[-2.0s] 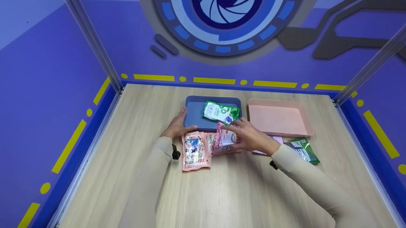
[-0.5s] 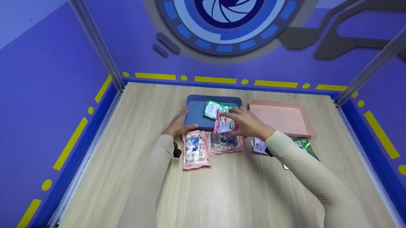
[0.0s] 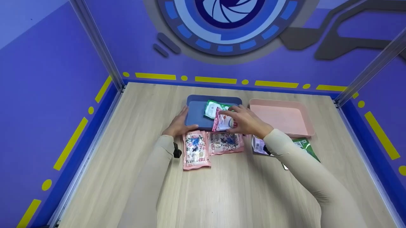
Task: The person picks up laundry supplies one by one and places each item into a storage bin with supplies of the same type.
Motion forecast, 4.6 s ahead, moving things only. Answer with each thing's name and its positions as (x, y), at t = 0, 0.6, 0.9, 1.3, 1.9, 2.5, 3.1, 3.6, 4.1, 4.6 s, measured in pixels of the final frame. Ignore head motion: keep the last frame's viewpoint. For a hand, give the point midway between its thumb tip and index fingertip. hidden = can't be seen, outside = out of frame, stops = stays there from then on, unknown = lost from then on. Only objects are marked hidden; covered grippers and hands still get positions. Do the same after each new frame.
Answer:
pink and white detergent pouch: (226, 121) (224, 118) (223, 118) (222, 117) (220, 115) (218, 114) (217, 113) (216, 112) (214, 111) (212, 110)
right hand: (224, 125) (222, 122) (222, 121) (221, 120) (219, 118) (217, 117) (215, 116) (213, 115) (213, 113) (212, 111)

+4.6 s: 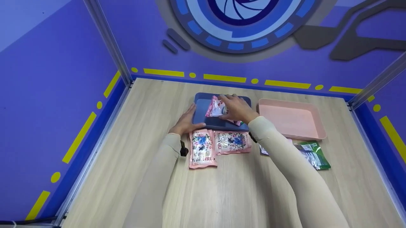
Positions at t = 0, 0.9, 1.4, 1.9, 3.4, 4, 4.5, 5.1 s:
pink and white detergent pouch: (220, 109) (218, 108) (217, 108) (214, 108) (212, 107) stops
right hand: (220, 110) (218, 109) (216, 109) (214, 109) (211, 109) stops

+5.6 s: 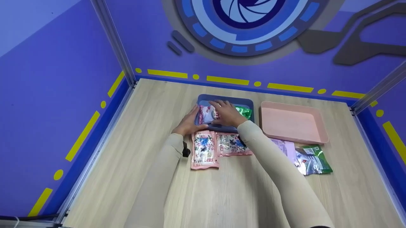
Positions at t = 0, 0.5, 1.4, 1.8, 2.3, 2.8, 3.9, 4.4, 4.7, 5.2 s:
right hand: (212, 115) (211, 117) (211, 121) (211, 125) (210, 133) (210, 137) (207, 147) (206, 150) stops

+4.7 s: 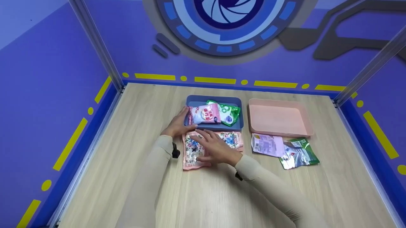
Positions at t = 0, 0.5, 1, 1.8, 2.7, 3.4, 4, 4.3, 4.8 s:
peach floral laundry pouch: (196, 151) (196, 151) (196, 151) (196, 151) (204, 154) stops
right hand: (196, 150) (195, 152) (193, 155) (193, 160) (200, 164) (198, 161) (197, 156) stops

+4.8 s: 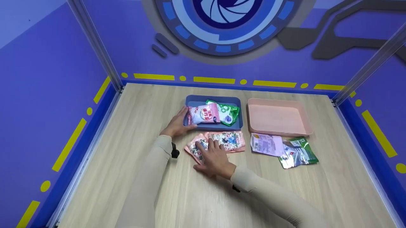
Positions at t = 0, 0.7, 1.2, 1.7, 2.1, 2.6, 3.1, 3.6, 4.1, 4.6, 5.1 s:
peach floral laundry pouch: (204, 154) (204, 154) (205, 153) (205, 153) (206, 153) (209, 149) (211, 146) (215, 144) (218, 143) (220, 141) (221, 142)
right hand: (197, 156) (199, 154) (200, 155) (201, 156) (202, 156) (204, 153) (209, 153) (214, 151) (216, 148) stops

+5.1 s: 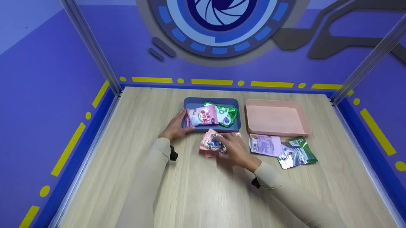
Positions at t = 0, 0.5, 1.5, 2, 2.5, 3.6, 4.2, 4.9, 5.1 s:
peach floral laundry pouch: (219, 143) (220, 143) (221, 141) (220, 139) (221, 137) (220, 131) (220, 128) (220, 125) (221, 124)
right hand: (217, 148) (217, 148) (218, 146) (220, 144) (220, 142) (220, 135) (220, 133) (220, 131) (221, 129)

